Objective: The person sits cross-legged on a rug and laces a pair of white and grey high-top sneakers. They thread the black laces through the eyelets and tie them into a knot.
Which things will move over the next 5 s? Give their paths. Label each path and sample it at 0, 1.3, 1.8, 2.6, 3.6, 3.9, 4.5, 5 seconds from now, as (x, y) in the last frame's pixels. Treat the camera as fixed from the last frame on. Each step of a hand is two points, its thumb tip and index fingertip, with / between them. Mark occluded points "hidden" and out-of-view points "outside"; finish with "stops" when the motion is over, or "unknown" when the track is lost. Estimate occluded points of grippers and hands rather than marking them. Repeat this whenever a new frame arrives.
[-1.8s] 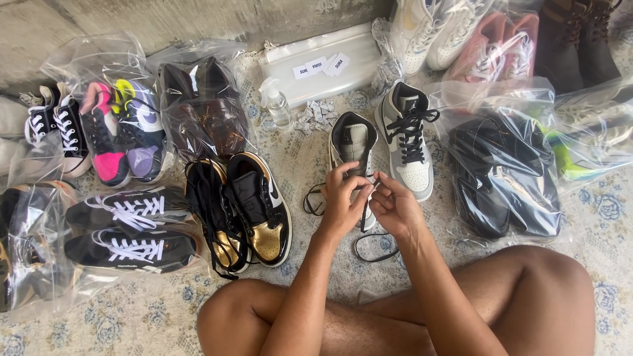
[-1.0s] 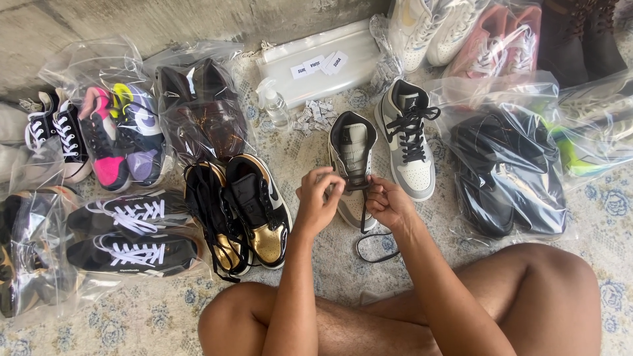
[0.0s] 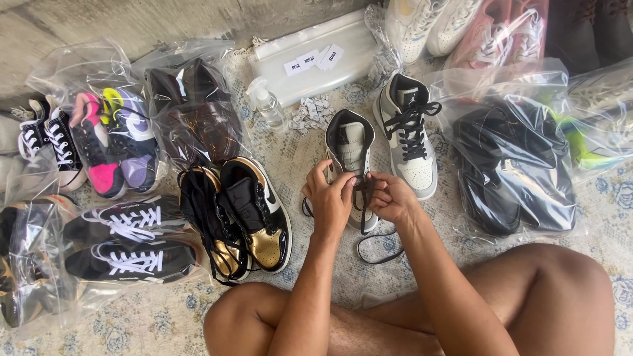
left hand: (354, 179)/(352, 177) (353, 181)/(353, 176) (344, 180)/(346, 182) (320, 177)/(323, 172) (351, 177)/(352, 179) (355, 177)/(354, 175) (357, 178)/(354, 178) (346, 175)/(345, 178)

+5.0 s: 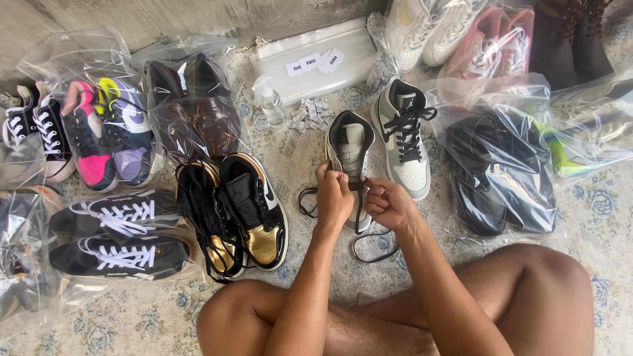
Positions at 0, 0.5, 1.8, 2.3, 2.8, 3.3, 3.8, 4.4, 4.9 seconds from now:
black shoelace: (360, 206) (360, 208) (362, 202) (360, 208) (380, 214) (403, 201) (398, 191) (385, 241) (358, 211)
left hand: (345, 177)/(344, 180) (340, 176)/(340, 178) (327, 180)/(329, 180) (345, 202)/(349, 208) (376, 245)/(378, 248) (410, 247)/(411, 247) (412, 257)/(409, 256) (375, 208)/(369, 194) (272, 190)/(281, 184)
right hand: (371, 177)/(369, 178) (359, 194)/(364, 196) (364, 195)/(364, 199) (367, 186)/(362, 194) (398, 192)/(387, 192) (447, 208)/(422, 213) (461, 222)/(437, 219) (412, 296)/(406, 301) (477, 245)/(464, 242)

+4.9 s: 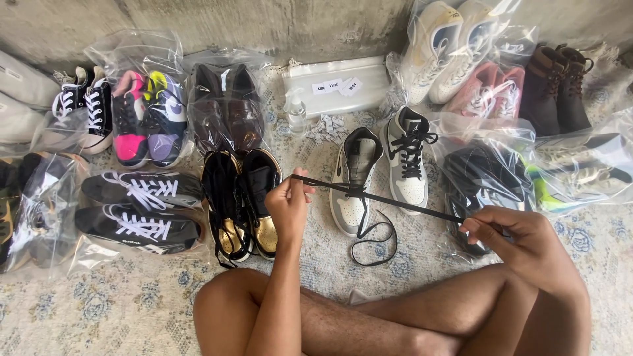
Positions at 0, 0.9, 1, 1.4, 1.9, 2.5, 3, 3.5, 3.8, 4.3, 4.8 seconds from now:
black shoelace: (374, 198) (384, 203) (386, 195) (385, 200) (376, 206) (338, 198) (342, 217) (329, 213) (328, 187) (306, 158) (289, 149)
left hand: (301, 174)/(308, 173) (445, 234)/(453, 222) (427, 228)/(445, 213) (374, 205)/(362, 210) (357, 192)/(362, 206) (297, 212)/(302, 237) (310, 259)/(314, 277) (300, 235)/(307, 253) (304, 182)/(314, 204) (269, 83)/(293, 112) (205, 58)/(237, 86)
right hand: (473, 232)/(463, 230) (400, 205)/(392, 197) (408, 185)/(398, 200) (422, 186)/(424, 201) (383, 218)/(393, 224) (380, 223)/(385, 219) (364, 199)/(371, 197) (376, 204)/(380, 206) (366, 196)/(367, 184) (349, 197)/(343, 186) (348, 201)/(347, 188)

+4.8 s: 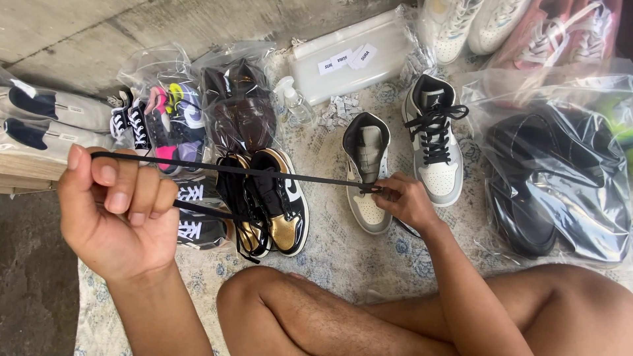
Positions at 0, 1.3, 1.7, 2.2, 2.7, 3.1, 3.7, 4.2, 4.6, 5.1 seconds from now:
black shoelace: (267, 174) (342, 202) (343, 197) (293, 192) (261, 200) (274, 203) (374, 208) (346, 231) (329, 227) (267, 265)
left hand: (70, 158)/(102, 183) (346, 201)/(351, 202) (267, 177)/(272, 173) (133, 162)/(142, 155) (27, 178)/(41, 165) (40, 178)/(54, 163) (344, 206)/(346, 196) (311, 203)/(318, 195) (224, 194)/(236, 183) outside
right hand: (377, 200)/(376, 184) (375, 218)/(368, 219) (399, 212)/(393, 209) (397, 212)/(391, 208) (396, 216)/(394, 213) (393, 218)/(389, 215) (349, 247)/(337, 224) (361, 249)/(352, 254) (388, 245)/(375, 258) (427, 256)/(415, 263)

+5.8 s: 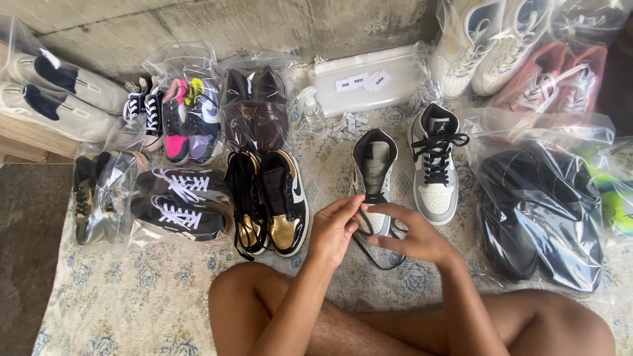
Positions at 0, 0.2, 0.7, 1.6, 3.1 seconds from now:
black shoelace: (368, 225) (376, 218) (396, 215) (396, 219) (393, 240)
white and grey high-top sneaker, partly laced: (374, 183) (374, 183) (374, 183) (374, 183) (355, 177)
left hand: (357, 200)/(359, 196) (361, 198)/(361, 196) (361, 199)/(360, 203) (359, 195)/(360, 198) (373, 191)/(370, 195)
right hand: (374, 244)/(370, 215) (361, 223)/(362, 221) (357, 232)/(357, 235) (358, 230)/(356, 232) (377, 192)/(375, 193)

